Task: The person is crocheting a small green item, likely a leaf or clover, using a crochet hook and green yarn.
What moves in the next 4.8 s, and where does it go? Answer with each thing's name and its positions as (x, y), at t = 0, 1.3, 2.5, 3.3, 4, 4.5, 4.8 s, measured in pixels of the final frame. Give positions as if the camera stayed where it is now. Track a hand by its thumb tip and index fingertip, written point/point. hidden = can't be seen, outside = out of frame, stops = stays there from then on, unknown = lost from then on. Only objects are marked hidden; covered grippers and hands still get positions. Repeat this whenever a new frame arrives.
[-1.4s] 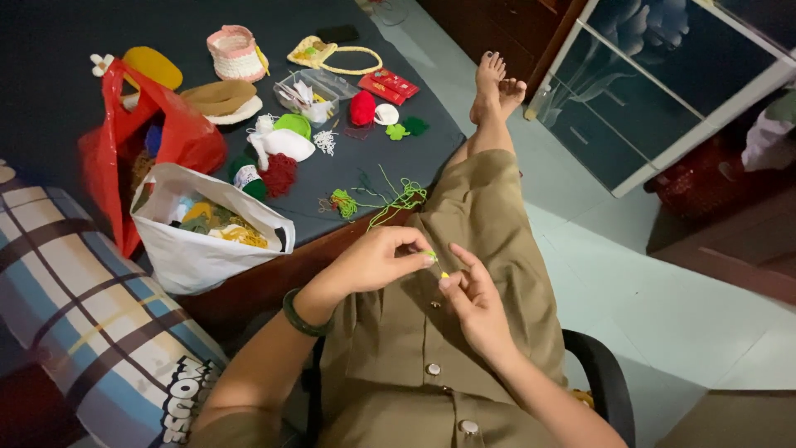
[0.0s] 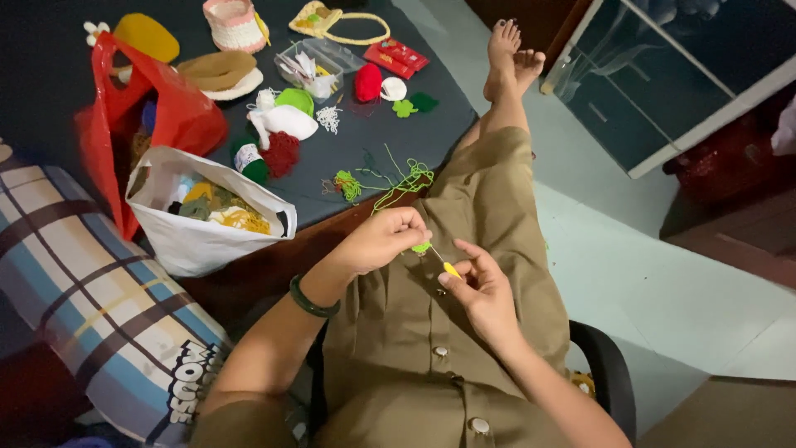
yellow-handled crochet hook: (449, 268) (477, 216) (465, 232) (509, 163) (531, 134) (520, 130) (512, 156)
small light green crochet piece with trailing yarn: (420, 246) (323, 26) (368, 135) stops
light green crocheted clover: (404, 108) (404, 108) (397, 111) (488, 148) (493, 135) (477, 140) (480, 137)
left hand: (424, 238)/(427, 241) (324, 37)/(315, 24) (392, 112)/(392, 106) (487, 141)/(485, 139) (471, 160)/(471, 146) (473, 152)/(472, 144) (476, 151)/(472, 142)
right hand: (439, 281)/(455, 241) (471, 221)/(463, 228) (456, 241)/(448, 245) (481, 165)/(490, 163) (510, 126)/(504, 130) (499, 120)/(490, 123) (487, 156)/(486, 154)

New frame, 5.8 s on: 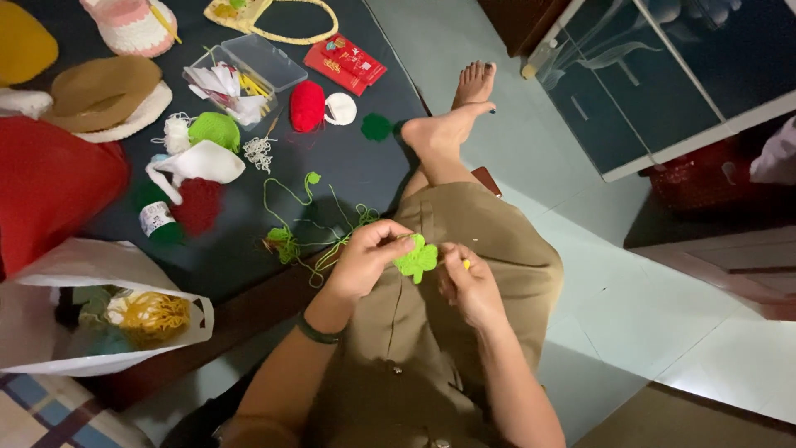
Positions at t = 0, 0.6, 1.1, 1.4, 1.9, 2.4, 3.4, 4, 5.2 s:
yellow-handled crochet hook: (466, 263) (440, 216) (446, 217) (451, 216) (448, 218) (481, 208) (573, 206) (497, 201) (505, 227)
light green crocheted clover: (415, 258) (397, 197) (362, 150) stops
dark green crocheted clover: (377, 127) (377, 127) (377, 127) (377, 127) (393, 121) (448, 170) (524, 208) (440, 207) (448, 224)
left hand: (419, 243)/(420, 240) (398, 216)/(396, 200) (348, 165)/(340, 155) (372, 145)/(374, 134) (393, 136)/(386, 126) (428, 168)/(457, 147) (415, 180)/(410, 156) (434, 219)/(436, 212) (432, 231)/(412, 184)
right hand: (454, 248)/(442, 260) (421, 209)/(418, 211) (438, 197)/(427, 193) (444, 196)/(431, 194) (442, 196)/(433, 190) (487, 177)/(465, 164) (531, 212)/(528, 214) (463, 205)/(458, 197) (469, 213)/(463, 209)

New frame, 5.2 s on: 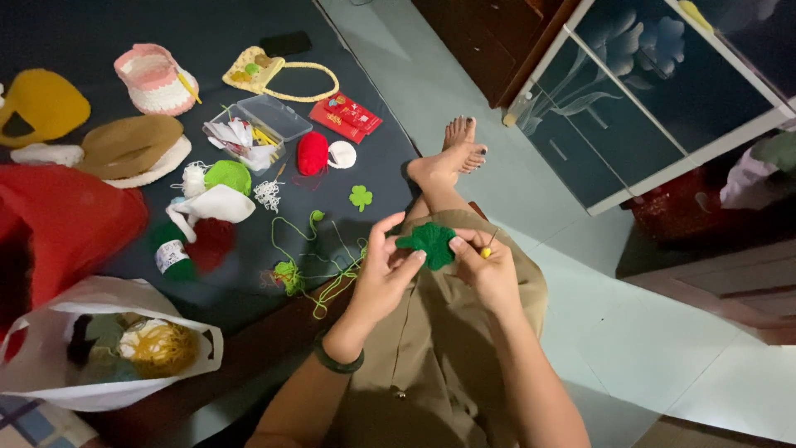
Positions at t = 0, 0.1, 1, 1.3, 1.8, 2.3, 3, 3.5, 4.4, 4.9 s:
yellow-handled crochet hook: (486, 250) (487, 249) (450, 287) (458, 310) (451, 308) (458, 300) (461, 300) (471, 308) (466, 301) (462, 306)
dark green crocheted clover: (430, 244) (430, 244) (414, 285) (370, 285) (350, 199) (363, 164) stops
left hand: (421, 256)/(402, 216) (414, 253)/(401, 215) (429, 298)/(424, 263) (390, 302)/(380, 271) (352, 211)/(347, 201) (330, 202)/(329, 198) (140, 325)/(152, 316) outside (279, 308)/(275, 298) (270, 321)/(268, 318)
right hand: (453, 240)/(449, 237) (463, 233)/(449, 237) (418, 298)/(422, 278) (443, 296)/(435, 292) (434, 304)/(427, 310) (439, 300)/(431, 310) (442, 285)/(434, 289) (456, 289)/(449, 292) (446, 292)/(441, 301) (443, 297)/(441, 308)

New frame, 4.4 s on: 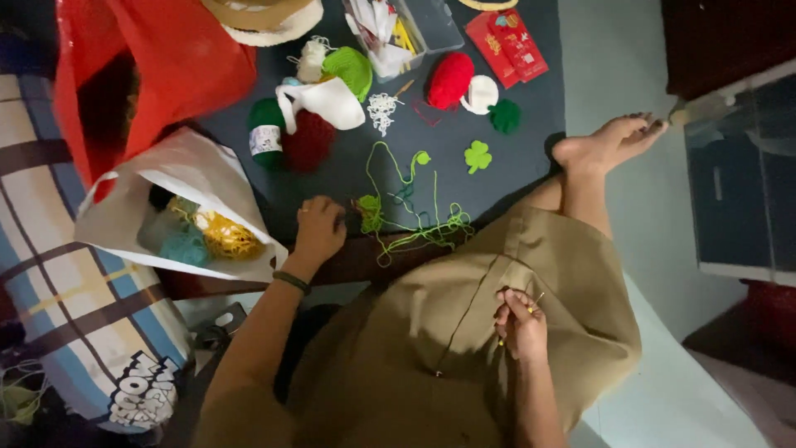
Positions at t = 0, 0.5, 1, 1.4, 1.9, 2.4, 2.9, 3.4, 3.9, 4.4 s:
yellow-handled crochet hook: (529, 310) (524, 315) (349, 223) (496, 184) (439, 222) (542, 243) (516, 304) (546, 350) (481, 337) (502, 333)
dark green yarn strand: (403, 195) (403, 195) (390, 196) (397, 172) (395, 212) (330, 188) (445, 287) (504, 326) (471, 314) (481, 316)
left hand: (341, 224)/(341, 214) (328, 231)/(327, 228) (317, 209)/(316, 209) (125, 119)/(120, 116) (367, 215)/(375, 210) (114, 133)/(113, 132) (402, 275)/(412, 257) (494, 333)/(502, 326) (487, 293)/(483, 303) (474, 312)/(469, 320)
right hand: (512, 291)/(502, 295) (507, 295)/(500, 305) (324, 231)/(332, 207) (475, 184)/(471, 186) (416, 220)/(413, 222) (507, 239)/(504, 246) (474, 298)/(474, 299) (511, 331)/(523, 308) (475, 326)/(495, 295) (483, 318)/(479, 276)

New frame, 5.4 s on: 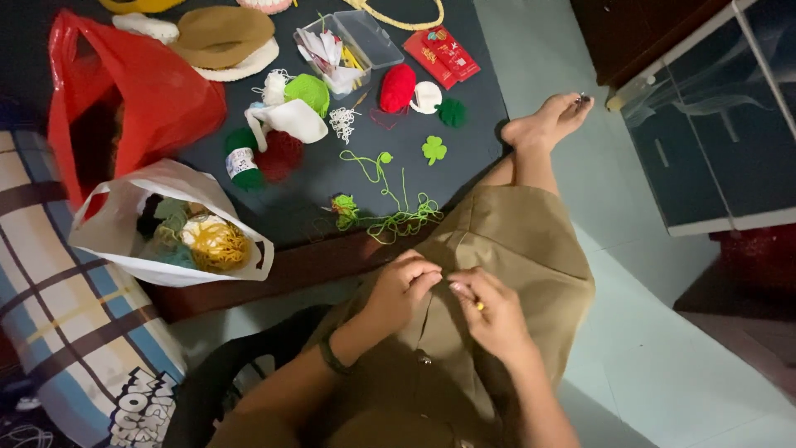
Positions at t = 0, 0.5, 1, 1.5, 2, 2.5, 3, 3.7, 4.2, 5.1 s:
yellow-handled crochet hook: (479, 305) (494, 263) (482, 292) (490, 315) (489, 292) (502, 295) (510, 314) (514, 310) (515, 313) (511, 308)
dark green yarn strand: (445, 276) (450, 251) (469, 256) (474, 261) (481, 258) (484, 272) (490, 282) (493, 281) (494, 282) (496, 287)
left hand: (438, 275)/(442, 275) (444, 256)/(448, 256) (466, 274)/(463, 275) (470, 283)/(463, 281) (482, 275)/(477, 277) (480, 286)/(468, 291) (482, 288)/(481, 301) (482, 282)/(483, 293) (487, 278)/(488, 294) (484, 280)/(493, 286)
right hand: (455, 289)/(448, 282) (496, 268)/(490, 265) (482, 305)/(479, 275) (486, 315)/(477, 277) (482, 302)/(495, 269) (504, 310)/(504, 289) (514, 326)/(505, 307) (516, 324)/(507, 300) (515, 327)/(504, 295) (512, 321)/(505, 292)

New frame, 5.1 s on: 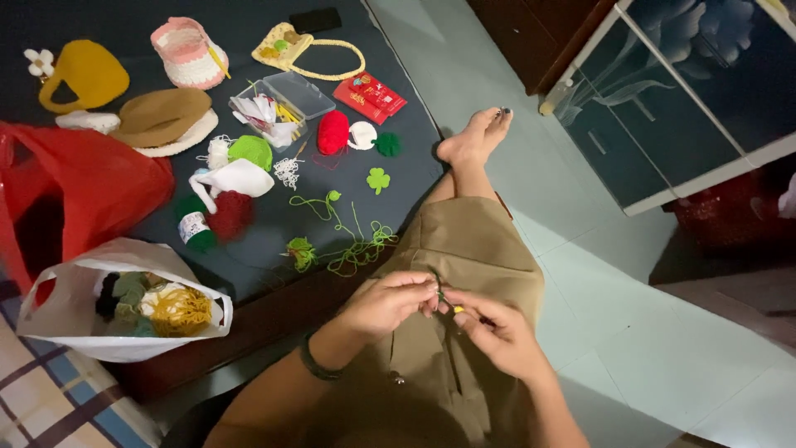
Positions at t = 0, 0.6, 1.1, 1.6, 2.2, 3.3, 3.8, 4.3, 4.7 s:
left hand: (428, 289)/(438, 293) (434, 294)/(438, 303) (435, 297)/(434, 299) (434, 306)/(428, 306) (446, 294)/(447, 296) (435, 287)/(444, 295) (425, 277)/(428, 290) (427, 278)/(424, 296) (433, 287)/(454, 291)
right hand: (462, 322)/(448, 295) (469, 311)/(450, 288) (467, 311)/(450, 288) (463, 318)/(446, 289) (461, 311)/(459, 279) (463, 319)/(484, 278) (466, 316)/(495, 273) (466, 325)/(472, 281) (473, 313)/(456, 287)

